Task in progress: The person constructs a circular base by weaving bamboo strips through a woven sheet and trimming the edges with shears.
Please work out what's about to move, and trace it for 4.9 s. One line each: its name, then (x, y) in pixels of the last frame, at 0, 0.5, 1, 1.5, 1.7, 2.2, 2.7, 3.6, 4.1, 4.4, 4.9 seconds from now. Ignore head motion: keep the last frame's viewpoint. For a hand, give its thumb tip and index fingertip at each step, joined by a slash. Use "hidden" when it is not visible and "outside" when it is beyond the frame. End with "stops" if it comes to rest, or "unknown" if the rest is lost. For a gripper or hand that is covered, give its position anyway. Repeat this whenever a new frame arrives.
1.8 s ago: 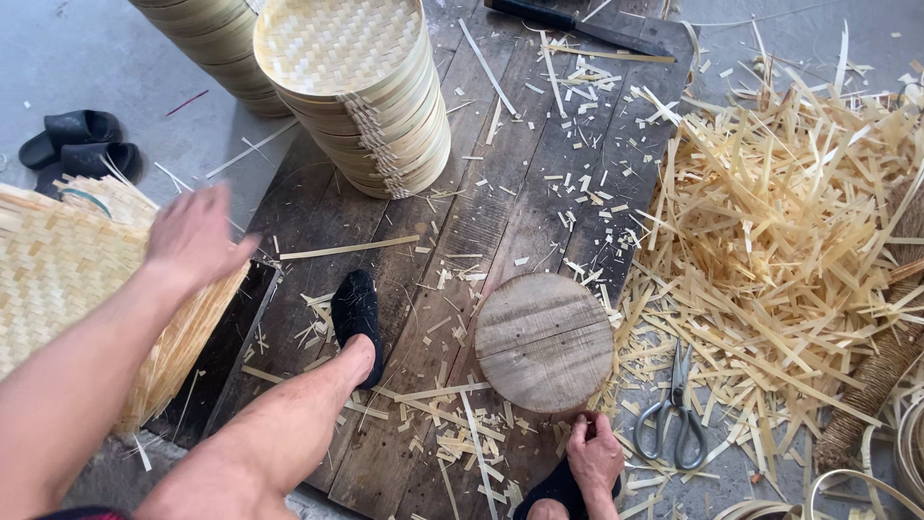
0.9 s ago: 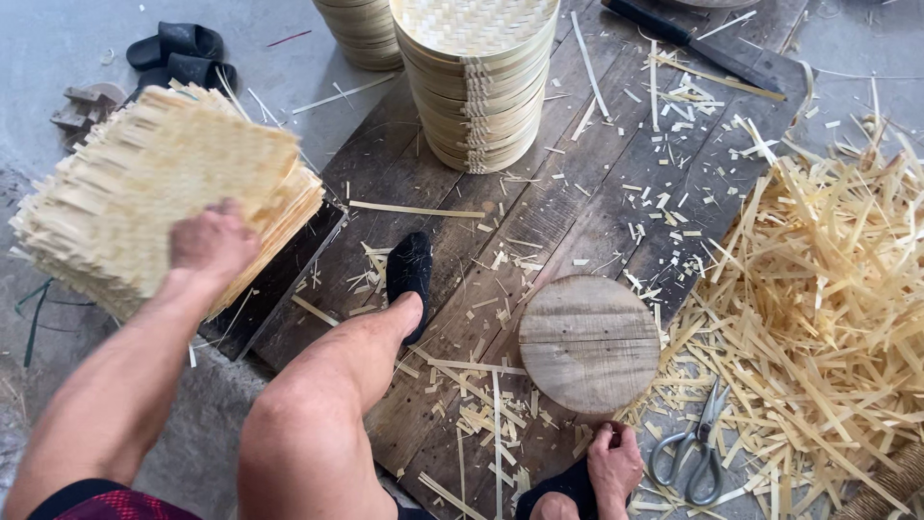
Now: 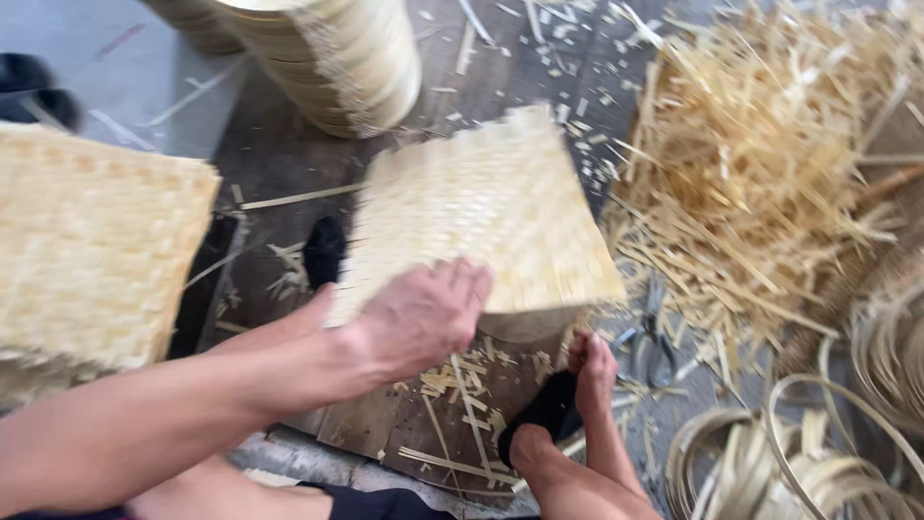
square woven bamboo sheet: (476, 224) (547, 279) (544, 274) (548, 268) (553, 269) (565, 290) stops
thin bamboo hoop: (849, 451) (849, 451) (849, 451) (849, 451) (849, 451) outside (805, 379) (710, 412) (698, 393) (712, 306) (659, 380)
left hand: (460, 303)/(470, 264) (475, 274)/(461, 258) (463, 279)/(451, 265) (502, 355)/(540, 308) (506, 354)/(543, 309) (567, 338)/(573, 277) (572, 208)/(580, 233) (588, 271)/(575, 301) (563, 252)/(555, 283) (511, 224)/(515, 256) (562, 238)/(544, 254)
right hand: (596, 333)/(575, 333) (584, 331)/(588, 326) (588, 326)/(593, 320) (592, 323)/(599, 320) (662, 355)/(677, 351) (856, 519)/outside (774, 390)/(776, 350) (621, 295)/(665, 278) (666, 277)/(680, 317) (778, 308)/(709, 299) (683, 305)/(685, 353)

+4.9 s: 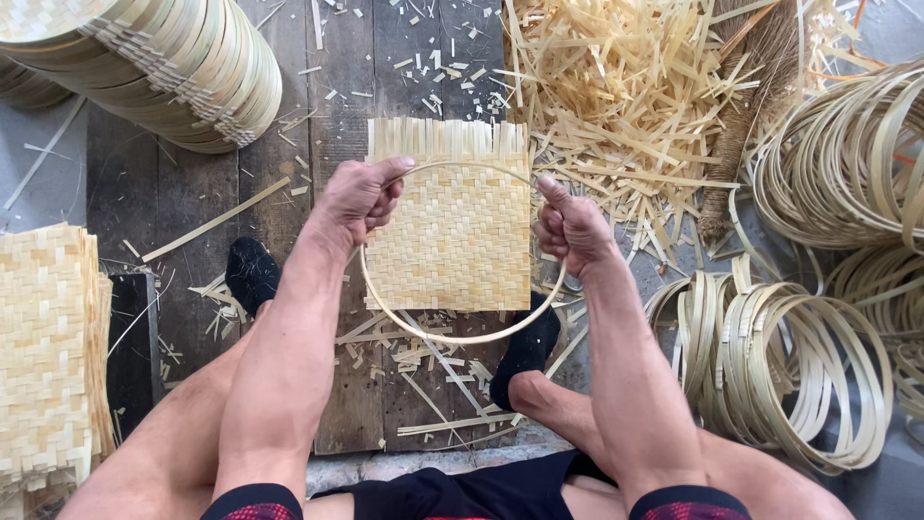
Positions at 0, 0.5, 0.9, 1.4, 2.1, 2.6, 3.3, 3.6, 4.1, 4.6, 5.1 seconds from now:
square woven bamboo sheet: (449, 215) (449, 215) (449, 215) (449, 215) (449, 215) (449, 215) (431, 197) (429, 192) (438, 195) (436, 187) (425, 194)
thin bamboo hoop: (463, 251) (464, 199) (441, 202) (436, 230) (439, 232) (440, 230) (439, 231) (435, 231) (439, 232) (438, 229) (427, 233)
left hand: (407, 162)/(397, 186) (346, 178)/(380, 198) (339, 198)/(356, 200) (364, 239)/(359, 220) (369, 242)/(363, 232) (369, 245)/(363, 235) (420, 170)/(421, 161) (420, 166)/(417, 165) (422, 164)/(419, 161) (422, 165)/(421, 153) (418, 162)/(425, 164)
right hand: (545, 177)/(565, 219) (568, 170)/(566, 216) (540, 190)/(528, 199) (507, 222)/(513, 215) (509, 222)/(516, 219) (509, 217)/(516, 215) (413, 304)/(402, 257) (406, 300)/(401, 259) (401, 308)/(400, 263) (437, 277)/(415, 238) (441, 179)/(442, 153)

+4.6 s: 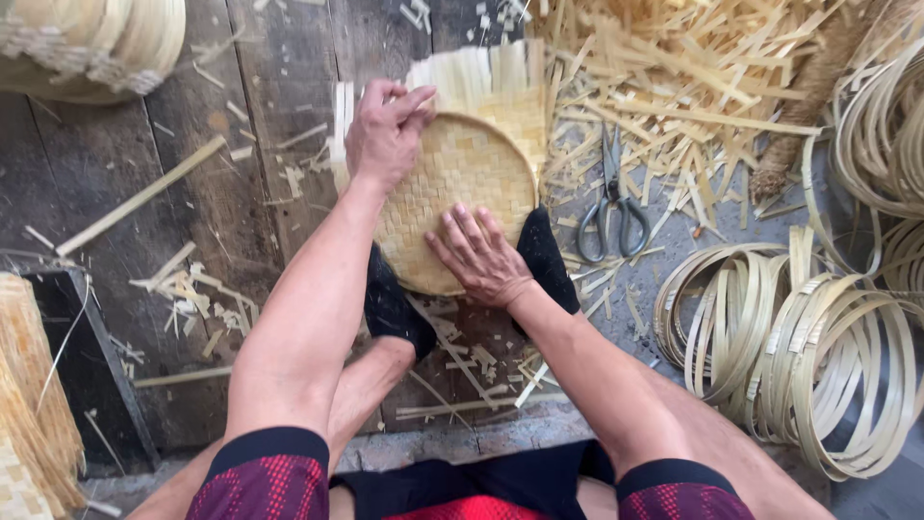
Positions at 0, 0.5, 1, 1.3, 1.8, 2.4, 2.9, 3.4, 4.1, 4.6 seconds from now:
square woven bamboo sheet: (455, 176) (440, 198) (439, 202) (439, 209) (440, 209) (473, 184) (421, 234) (436, 222) (436, 229) (438, 237)
thin bamboo hoop: (453, 204) (440, 208) (439, 202) (439, 210) (440, 209) (477, 208) (424, 247) (433, 230) (434, 242) (442, 240)
round wooden mold block: hidden hidden hidden hidden hidden (468, 184) (424, 235) (432, 225) (432, 236) (444, 237)
metal shears: hidden hidden hidden hidden hidden hidden (589, 212) (593, 236) (507, 252) (538, 235)
left hand: (434, 117)/(433, 98) (430, 111)/(439, 113) (447, 107)/(428, 124) (443, 107)/(427, 126) (402, 117)/(389, 158) (462, 255)/(466, 239) (444, 263)/(384, 203) (476, 263)/(447, 183) (476, 260)/(421, 189) (482, 262)/(418, 190)
right hand: (451, 260)/(426, 226) (460, 143)/(463, 107) (493, 110)/(498, 121) (496, 124)/(498, 163) (496, 125)/(499, 152) (716, 240)/(719, 257) (581, 244)/(615, 217) (574, 264)/(583, 269) (488, 257)/(499, 282) (538, 259)/(569, 239)

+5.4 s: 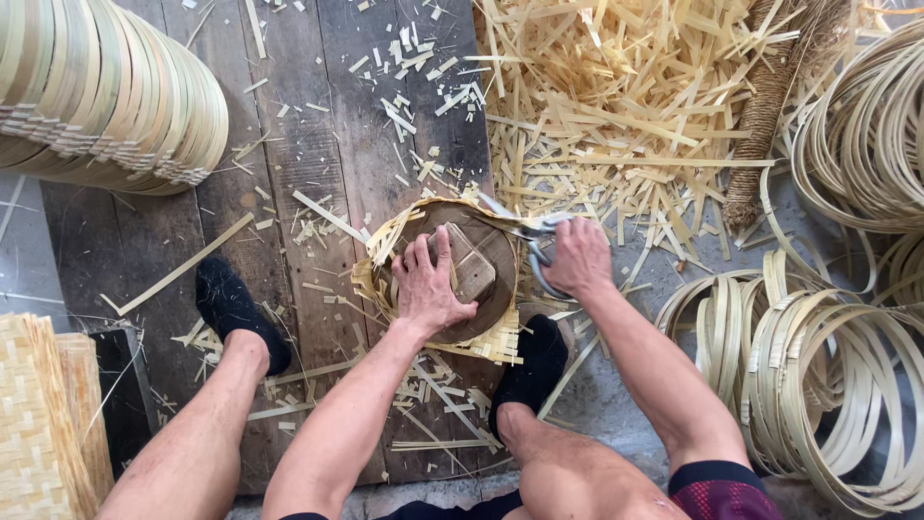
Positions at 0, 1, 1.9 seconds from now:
square woven bamboo sheet: (448, 277) (441, 281) (422, 273)
round wooden mold block: (452, 272) (445, 281) (432, 275)
right hand: (542, 252)/(570, 234) (554, 234)/(563, 238) (557, 243)/(562, 236)

